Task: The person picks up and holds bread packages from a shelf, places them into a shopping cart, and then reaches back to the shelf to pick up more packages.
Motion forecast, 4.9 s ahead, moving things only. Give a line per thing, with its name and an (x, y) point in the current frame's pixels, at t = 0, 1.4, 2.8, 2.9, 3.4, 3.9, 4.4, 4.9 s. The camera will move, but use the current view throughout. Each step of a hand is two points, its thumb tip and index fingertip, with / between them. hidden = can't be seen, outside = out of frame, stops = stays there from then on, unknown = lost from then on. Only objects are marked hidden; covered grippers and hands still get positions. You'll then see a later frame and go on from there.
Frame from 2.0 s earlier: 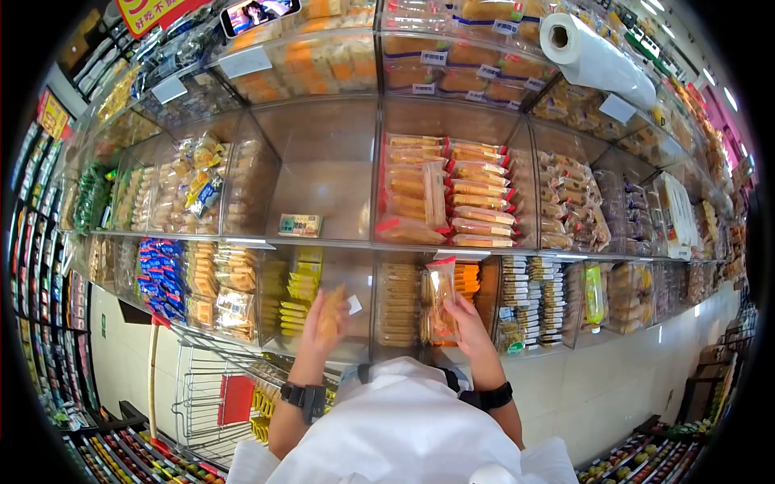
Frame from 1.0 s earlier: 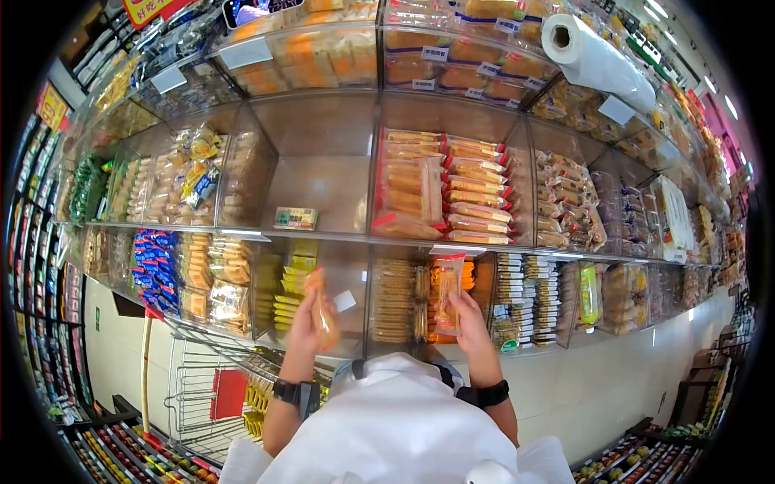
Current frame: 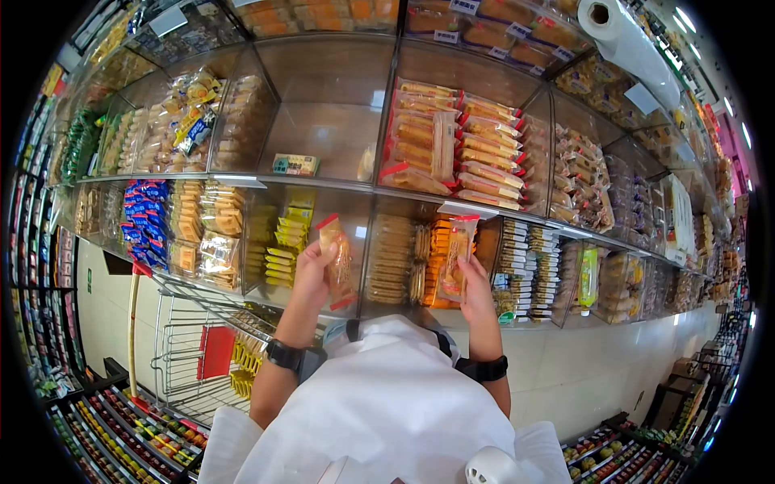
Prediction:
red-edged bread stick package: (335, 261) (403, 262) (398, 258) stops
red-edged bread stick package: (458, 257) (435, 263) hidden hidden (656, 216) (480, 247) (449, 275) (452, 269)
left hand: (334, 244)/(341, 239) (426, 293)/(430, 278) (367, 275)/(368, 271) (364, 276)/(365, 270) (360, 273)/(363, 270) (440, 274)/(441, 270) (430, 295)/(420, 296) (419, 277)/(415, 270)
right hand: (462, 257)/(454, 252) (409, 275)/(402, 258) unknown

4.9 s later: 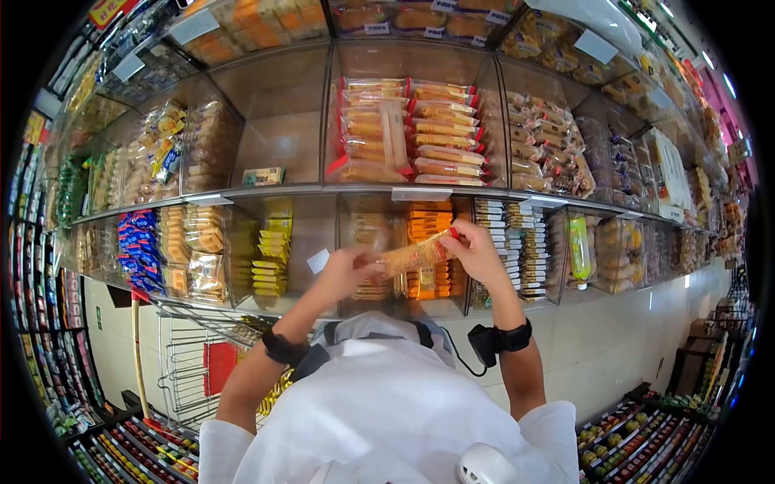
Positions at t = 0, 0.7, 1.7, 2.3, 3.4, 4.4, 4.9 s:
red-edged bread stick package: (412, 255) (402, 218) (313, 176) (362, 198) (283, 394) hidden hidden
left hand: (379, 268)/(376, 261) (361, 214)/(361, 208) (270, 190)/(271, 202) (343, 226)/(334, 224) (288, 406)/(289, 410) (292, 369)/(294, 371) (275, 386)/(268, 388)
right hand: (441, 240)/(453, 241) (442, 211)/(445, 207) (398, 156)/(399, 145) (383, 184)/(380, 182) (366, 192)/(367, 178) stops

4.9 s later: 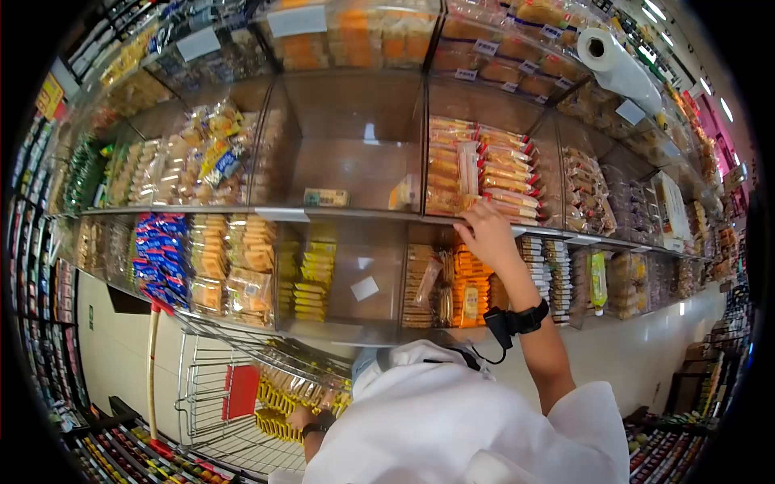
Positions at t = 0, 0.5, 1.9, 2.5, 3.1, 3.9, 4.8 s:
red-edged bread stick package: (467, 168) (467, 167) hidden hidden (486, 131) (490, 126) (493, 129)
bunch of red-edged bread stick packages: (451, 134) (451, 134) hidden (454, 127) (458, 124) (456, 114) (460, 117)
left hand: (306, 412)/(297, 415) (248, 322)/(224, 313) (464, 97)/(470, 92) (440, 92)/(446, 87) (479, 111)/(465, 97) (457, 89)/(459, 88) (464, 103)/(458, 88)
right hand: (459, 225)/(465, 218) (474, 181)/(471, 177) (438, 162)/(437, 139) (437, 162)/(439, 144) (472, 113)/(473, 101) (479, 103)/(480, 103) (484, 102)/(483, 101)

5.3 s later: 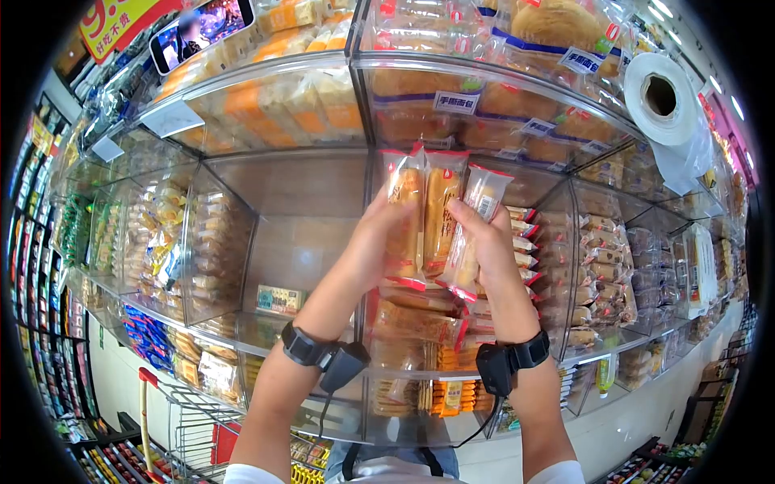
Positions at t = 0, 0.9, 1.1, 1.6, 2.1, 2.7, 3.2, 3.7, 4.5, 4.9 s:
red-edged bread stick package: (473, 231) (480, 232) (478, 232) (461, 231) (468, 221) (478, 214) (475, 216) (478, 211) (446, 220) (461, 198)
bunch of red-edged bread stick packages: (421, 218) (392, 199) (389, 197) (377, 196) (388, 197) (387, 197) (397, 200) (400, 204) (401, 207) (417, 206)
left hand: (409, 202)/(415, 178) (372, 191)/(409, 173) (365, 187)/(404, 167) (346, 182)/(402, 154) (364, 184)/(410, 154) (359, 182)/(407, 154) (374, 188)/(414, 170) (377, 192)/(426, 167) (381, 194)/(414, 193) (401, 186)/(408, 184)
right hand: (452, 200)/(452, 195) (502, 179)/(467, 199) (494, 183)/(468, 200) (466, 194)/(453, 193) (505, 180)/(472, 181) (483, 182)/(487, 169) (477, 192)/(465, 165) (500, 187)/(480, 168) (453, 203)/(454, 203) (463, 195)/(457, 195)

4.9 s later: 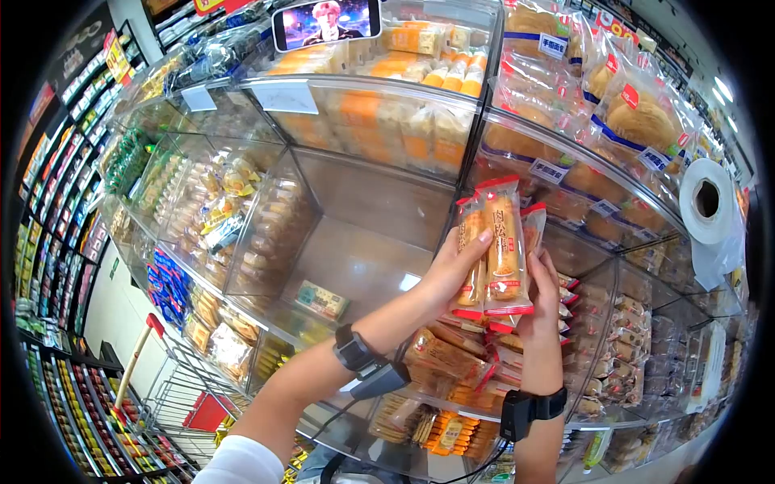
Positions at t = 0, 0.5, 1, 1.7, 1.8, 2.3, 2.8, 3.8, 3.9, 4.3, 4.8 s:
left hand: (486, 230)/(487, 229) (495, 241)/(485, 222) (493, 239)/(484, 226) (491, 238)/(486, 222) (491, 239)/(486, 222) (493, 240)/(487, 229) (493, 240)/(489, 224) (494, 243)/(486, 225) (493, 244)/(485, 225) (478, 232)/(477, 220) (483, 236)/(484, 225)
right hand: (533, 252)/(527, 250) (527, 256)/(528, 254) (524, 252)/(517, 260) (528, 252)/(517, 250) (530, 252)/(517, 248) (527, 253)/(520, 264) (527, 252)/(516, 248) (529, 252)/(522, 247) (533, 251)/(523, 245) (547, 255)/(534, 246) (532, 249)/(522, 235)

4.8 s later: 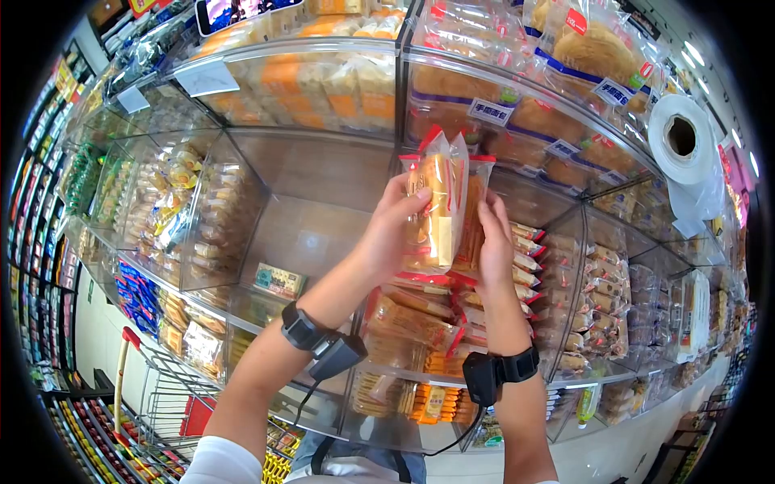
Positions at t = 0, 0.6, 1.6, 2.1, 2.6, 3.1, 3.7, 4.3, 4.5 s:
red-edged bread stick package: (473, 218) (483, 212) (479, 209) (450, 222) (469, 216) (455, 221) (451, 222) (461, 216) (464, 220)
bunch of red-edged bread stick packages: (434, 206) (433, 209) (433, 210) (419, 214) (422, 208) (420, 213) (421, 212) (430, 223) (428, 230)
left hand: (424, 189)/(427, 178) (431, 194)/(424, 176) (437, 198)/(420, 174) (445, 207)/(424, 178) (415, 181)/(433, 173) (408, 181)/(431, 176) (412, 175)/(448, 190) (425, 180)/(454, 194) (432, 185)/(456, 184)
right hand: (484, 199)/(473, 186) (473, 200)/(474, 188) (474, 201)/(476, 189) (431, 227)/(449, 193) (452, 219)/(465, 197) (439, 225)/(455, 188) (447, 212)/(453, 188) (450, 215)/(448, 194) (470, 210)/(447, 203)

